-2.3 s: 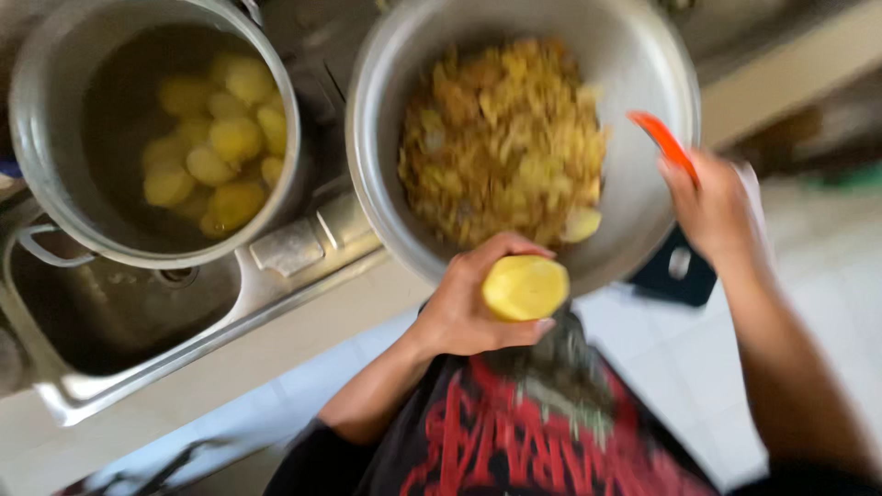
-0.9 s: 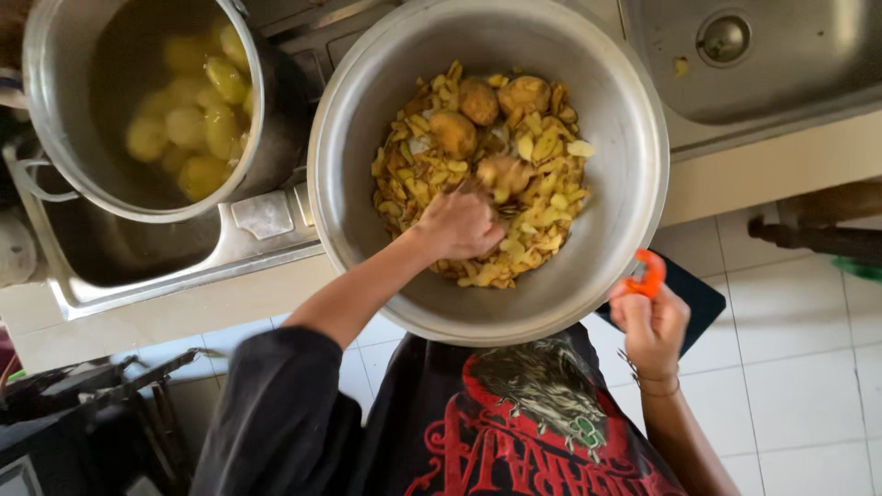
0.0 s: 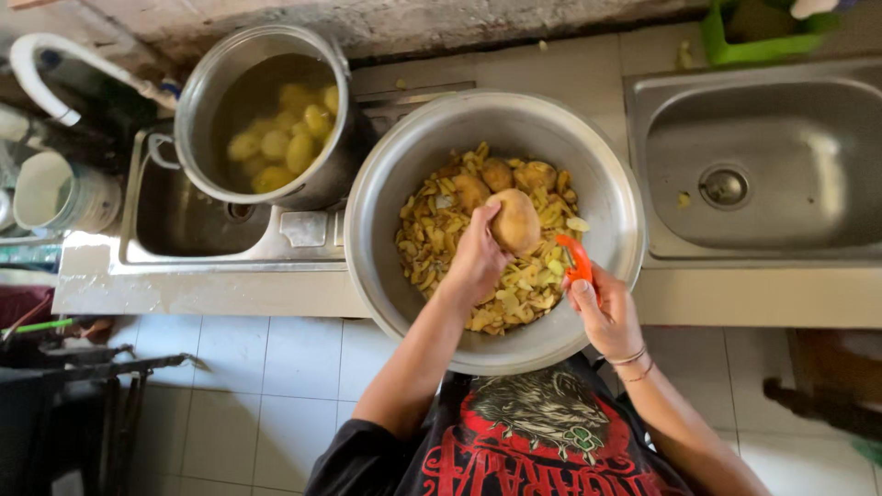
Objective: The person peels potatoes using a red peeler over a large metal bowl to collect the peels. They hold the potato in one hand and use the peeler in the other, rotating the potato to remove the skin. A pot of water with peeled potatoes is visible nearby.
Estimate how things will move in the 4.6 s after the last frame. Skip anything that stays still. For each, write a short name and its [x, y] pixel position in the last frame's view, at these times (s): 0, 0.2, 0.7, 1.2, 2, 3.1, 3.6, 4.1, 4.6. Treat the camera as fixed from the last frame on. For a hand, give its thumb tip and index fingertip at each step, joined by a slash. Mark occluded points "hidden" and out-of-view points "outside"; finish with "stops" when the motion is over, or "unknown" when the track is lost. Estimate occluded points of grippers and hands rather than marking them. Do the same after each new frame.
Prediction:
red peeler: [576, 263] [542, 269] [504, 273] [496, 245] [495, 238] [536, 200] [480, 262] [559, 192] [476, 246]
oval potato: [514, 222] [504, 239] [485, 239] [458, 255] [441, 271] [422, 273] [443, 243] [427, 263] [440, 264]
left hand: [495, 204]/[514, 199] [477, 214]/[509, 216] [463, 221]/[479, 222] [439, 227]/[456, 225] [426, 277]/[443, 250] [410, 285]/[433, 240] [418, 221]/[447, 221] [409, 238]/[423, 230] [417, 237]/[426, 238]
right hand: [575, 280]/[564, 285] [546, 281]/[561, 280] [519, 267]/[531, 263] [500, 253]/[511, 253] [506, 241]/[526, 245] [531, 214]/[530, 221] [473, 273]/[479, 250] [553, 217]/[568, 221] [494, 244]/[514, 247]

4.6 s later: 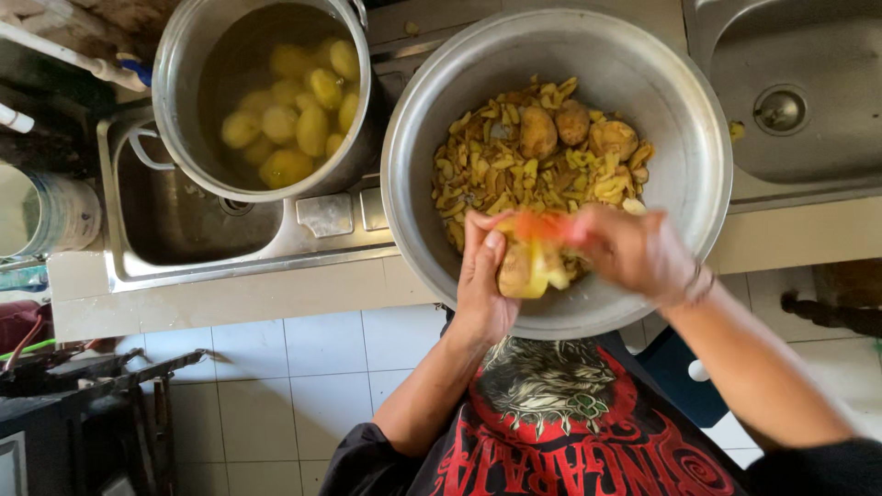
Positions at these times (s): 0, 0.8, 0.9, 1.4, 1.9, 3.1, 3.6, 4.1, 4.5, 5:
red peeler: [546, 227] [588, 250] [566, 293] [570, 278] [625, 196] [576, 282] [614, 190] [578, 220] [568, 286] [633, 150]
oval potato: [525, 260] [520, 271] [527, 275] [533, 270] [536, 252] [532, 272] [533, 304] [524, 265] [534, 266] [533, 278]
left hand: [496, 234]/[499, 230] [550, 309]/[540, 253] [553, 305]/[542, 249] [554, 296]/[545, 246] [514, 240]/[530, 217] [540, 289]/[510, 232] [539, 331]/[523, 245] [554, 316]/[516, 236] [568, 307]/[530, 222] [563, 316]/[527, 240]
right hand: [570, 223]/[591, 224] [598, 262]/[610, 260] [586, 288]/[606, 282] [595, 273]/[611, 270] [628, 224]/[614, 240] [577, 277]/[601, 276] [610, 192]/[618, 188] [590, 232]/[601, 231] [585, 297]/[606, 279] [618, 174]/[637, 184]

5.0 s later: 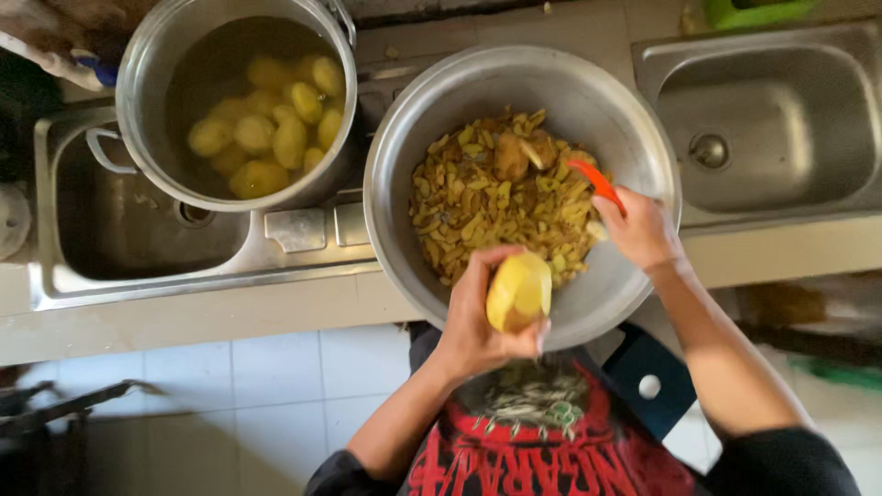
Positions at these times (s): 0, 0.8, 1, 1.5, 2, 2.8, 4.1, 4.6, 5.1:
red peeler: [598, 185] [581, 297] [570, 299] [563, 298] [546, 309] [574, 289] [573, 233] [563, 253] [534, 265]
oval potato: [518, 292] [520, 268] [524, 283] [515, 280] [522, 276] [521, 275] hidden hidden hidden
left hand: [545, 328]/[514, 256] [552, 315]/[519, 231] [554, 332]/[531, 249] [549, 326]/[527, 244] [544, 311]/[525, 240] [548, 309]/[531, 245] [570, 194]/[558, 168] [478, 208]/[486, 207] [507, 212]/[501, 210]
right hand: [584, 205]/[599, 215] [582, 302]/[584, 288] [582, 282]/[596, 276] [578, 303]/[589, 283] [567, 309]/[580, 296] [593, 284]/[605, 285] [571, 256]/[550, 251] [560, 271]/[567, 262] [555, 272]/[557, 260]

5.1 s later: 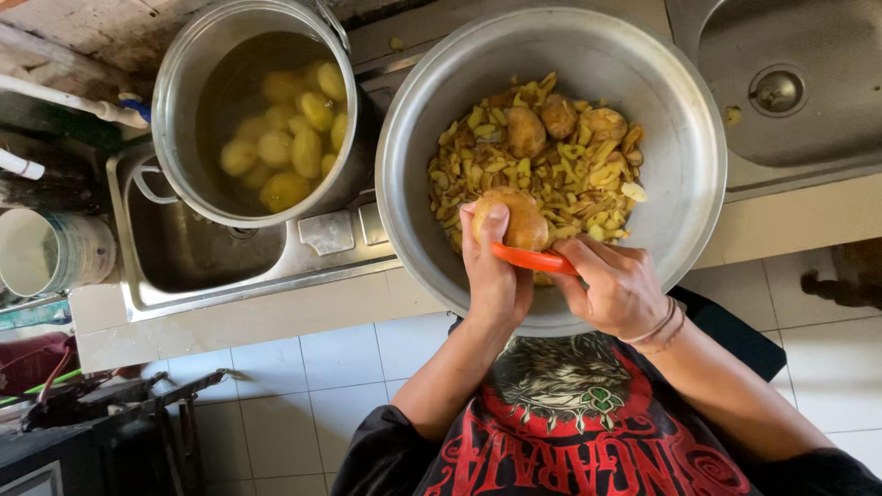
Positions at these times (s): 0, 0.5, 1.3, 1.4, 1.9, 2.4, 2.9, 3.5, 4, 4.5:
red peeler: [536, 259] [585, 239] [554, 295] [551, 295] [623, 163] [569, 269] [582, 264] [633, 206] [622, 214] [541, 288]
plump golden-brown potato: [510, 225] [515, 234] [523, 255] [519, 256] [526, 298] [517, 263] [522, 276] [524, 273] [528, 249] [529, 253]
left hand: [497, 210]/[495, 208] [484, 216]/[499, 195] [560, 305]/[522, 219] [557, 302]/[514, 219] [562, 338]/[523, 261] [552, 289]/[503, 226] [553, 305]/[511, 242] [558, 308]/[504, 235] [498, 234]/[516, 218] [496, 230]/[507, 228]
right hand: [559, 264]/[559, 252] [595, 248]/[596, 236] [577, 301]/[592, 282] [570, 308]/[584, 281] [622, 179]/[645, 186] [582, 276]/[595, 269] [603, 270]/[606, 268] [628, 226]/[627, 231] [616, 246]/[591, 216] [556, 293]/[571, 283]

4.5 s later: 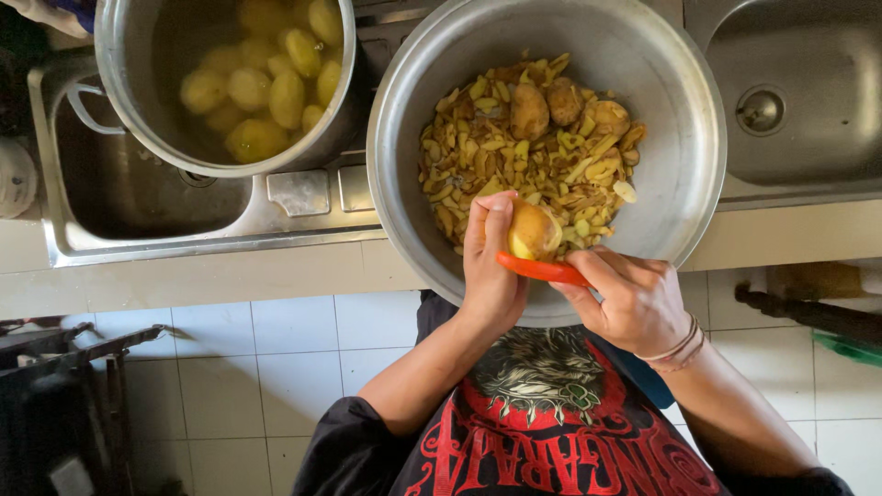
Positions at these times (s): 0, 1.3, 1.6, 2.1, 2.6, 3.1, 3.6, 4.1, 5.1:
red peeler: [544, 270] [637, 189] [634, 213] [567, 298] [579, 299] [626, 236] [619, 177] [571, 267] [679, 225]
plump golden-brown potato: [532, 231] [484, 236] [541, 237] [528, 267] [523, 260] [494, 265] [511, 287] [518, 271] [401, 149]
left hand: [500, 204]/[511, 202] [450, 195]/[462, 202] [566, 259]/[535, 187] [565, 315]/[555, 219] [559, 309]/[549, 209] [561, 311]/[538, 207] [567, 317]/[554, 237] [565, 291]/[543, 224] [391, 136]/[384, 127]
right hand: [560, 277]/[575, 268] [627, 207]/[628, 207] [591, 244]/[591, 211] [583, 302]/[600, 281] [593, 309]/[611, 285] [635, 250]/[643, 245] [632, 220]/[643, 221] [582, 280]/[602, 266] [677, 241]/[686, 245]

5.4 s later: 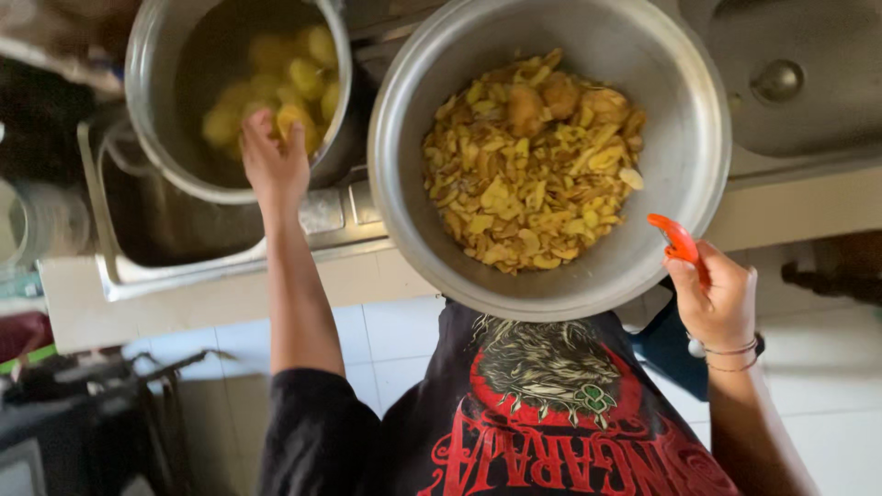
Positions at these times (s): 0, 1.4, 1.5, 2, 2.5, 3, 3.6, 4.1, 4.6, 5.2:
red peeler: [678, 244] [595, 227] [583, 227] [665, 146] [647, 173] [651, 158] [659, 237] [590, 234] [602, 267] [627, 241]
plump golden-brown potato: [295, 127] [312, 107] stops
large lumpy brown potato: [525, 109] [559, 188] [550, 195] [543, 237] [544, 296] [548, 289] [552, 234] [548, 237] [544, 257] [543, 285]
left hand: [297, 121]/[269, 104] [521, 168]/[559, 171] [516, 182]/[536, 190] [523, 237]/[529, 209] [539, 312]/[550, 252] [553, 317]/[557, 243] [522, 206]/[531, 202] [521, 213]/[524, 213] [503, 231]/[531, 216] [557, 330]/[544, 234]
right hand: [673, 254]/[674, 250] [612, 233]/[626, 215] [599, 240]/[615, 220] [660, 167]/[685, 188] [650, 181]/[664, 192] [636, 190]/[628, 180] [646, 252]/[637, 222] [618, 220]/[620, 218] [603, 275]/[621, 263] [641, 256]/[637, 246]

